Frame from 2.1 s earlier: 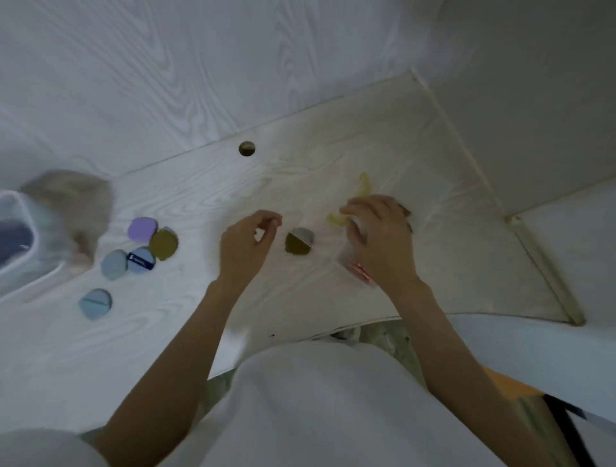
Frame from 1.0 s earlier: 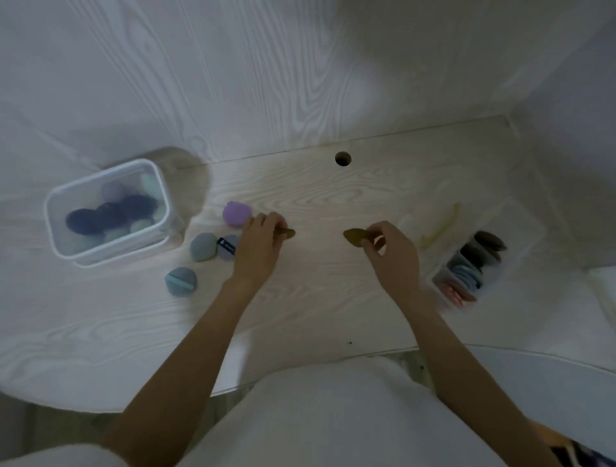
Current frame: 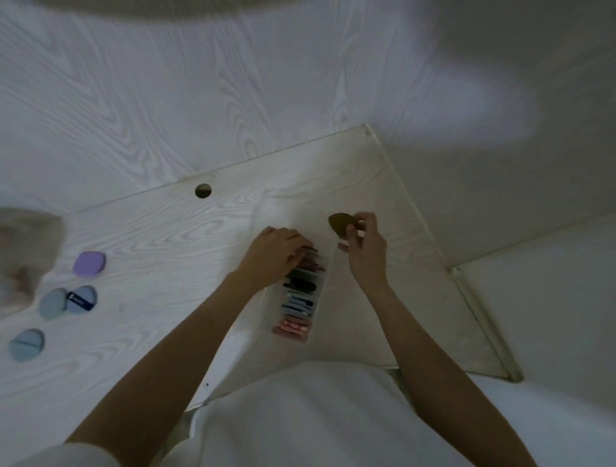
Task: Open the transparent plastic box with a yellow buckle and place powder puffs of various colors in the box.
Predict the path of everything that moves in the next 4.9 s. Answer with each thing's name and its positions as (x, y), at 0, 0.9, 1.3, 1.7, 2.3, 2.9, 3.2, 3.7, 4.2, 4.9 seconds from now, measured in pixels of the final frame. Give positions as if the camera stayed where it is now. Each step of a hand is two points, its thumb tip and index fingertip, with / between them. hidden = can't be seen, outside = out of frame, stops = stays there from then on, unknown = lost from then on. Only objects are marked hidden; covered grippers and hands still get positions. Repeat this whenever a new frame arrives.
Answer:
transparent compartment box with yellow buckle: (304, 271) (237, 290) stops
round olive powder puff: (309, 250) hidden hidden hidden hidden hidden hidden (191, 267) stops
olive teardrop powder puff: (343, 225) (219, 256) (219, 262) (207, 268) (182, 268) (186, 265) (187, 264) stops
purple powder puff: (90, 264) (90, 264) (90, 264) (90, 265) (112, 245) (181, 262) (179, 257) (171, 262) stops
plain grey-blue powder puff: (53, 303) (53, 303) (53, 303) (53, 303) (53, 303) (53, 303) (53, 303) (59, 300) (66, 292) hidden
blue powder puff with navy ribbon: (82, 299) (82, 299) (82, 299) (82, 299) (82, 299) (82, 299) (82, 299) (81, 300) (103, 263) (185, 221)
left hand: (301, 249)/(308, 244) (205, 280)/(219, 264) (189, 270)/(199, 262) (85, 286)/(75, 271) (92, 248)/(90, 242) (169, 256)/(180, 258) (170, 257)/(170, 263) (56, 318)/(47, 304) (64, 301)/(48, 285) (171, 257)/(180, 240)
right hand: (351, 225)/(351, 219) (227, 248)/(230, 252) (224, 254)/(226, 257) (214, 273)/(205, 265) (191, 270)/(179, 265) (200, 268)/(184, 260) (199, 267)/(188, 257) (76, 294)/(75, 286) (96, 262)/(93, 258) (188, 222)/(186, 215)

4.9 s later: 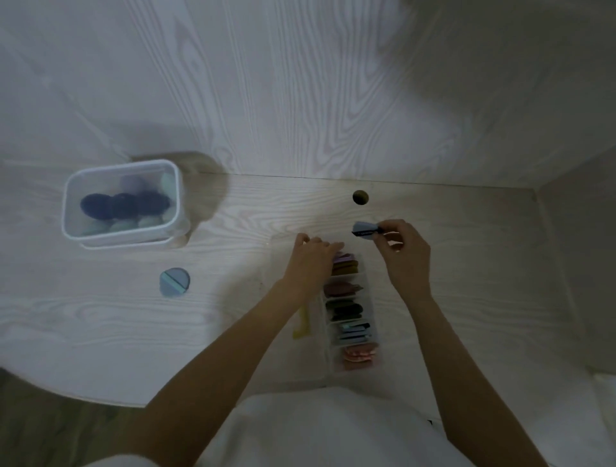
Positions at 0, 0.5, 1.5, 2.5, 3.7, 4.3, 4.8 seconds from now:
blue powder puff with navy ribbon: (366, 229) (333, 246) (328, 252) (334, 250) (334, 250) (334, 250) hidden
blue powder puff with teal ribbon: (174, 282) (174, 282) (305, 239) (339, 240) (334, 245) (333, 245) hidden
left hand: (330, 254)/(340, 240) (287, 252)/(296, 245) (294, 237)/(302, 226) (326, 240)/(328, 240) (322, 255)/(321, 250) (269, 276)/(253, 265) (345, 298)/(343, 266)
right hand: (377, 233)/(378, 226) (339, 246)/(339, 244) (343, 254)/(334, 247) (346, 238)/(345, 231) (345, 248)/(344, 248) (359, 271)/(368, 251) (379, 299)/(365, 294)

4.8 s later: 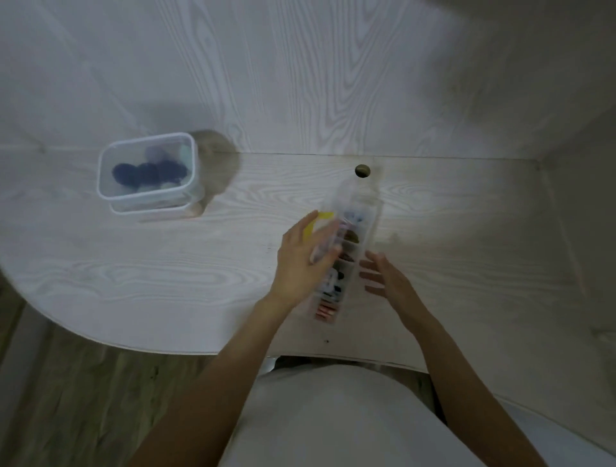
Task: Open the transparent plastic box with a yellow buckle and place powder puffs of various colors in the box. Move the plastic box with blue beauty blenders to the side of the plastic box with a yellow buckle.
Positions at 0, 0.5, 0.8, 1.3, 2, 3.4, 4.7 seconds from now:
transparent compartment box with yellow buckle: (345, 252) (342, 233) (340, 231) (429, 252) (555, 213) hidden (552, 195)
plastic box with blue beauty blenders: (150, 173) (150, 173) (150, 173) (150, 173) (150, 173) (150, 173) (403, 195)
left hand: (339, 243)/(338, 217) (348, 269)/(361, 226) (347, 266)/(351, 220) (415, 268)/(442, 221) (584, 231)/(546, 202) (84, 198)/(77, 195) (373, 191)/(359, 179)
right hand: (376, 254)/(363, 253) (376, 233)/(379, 206) (365, 244)/(368, 211) (457, 290)/(475, 245) (549, 260)/(583, 240) (189, 175)/(210, 166) (444, 208)/(456, 194)

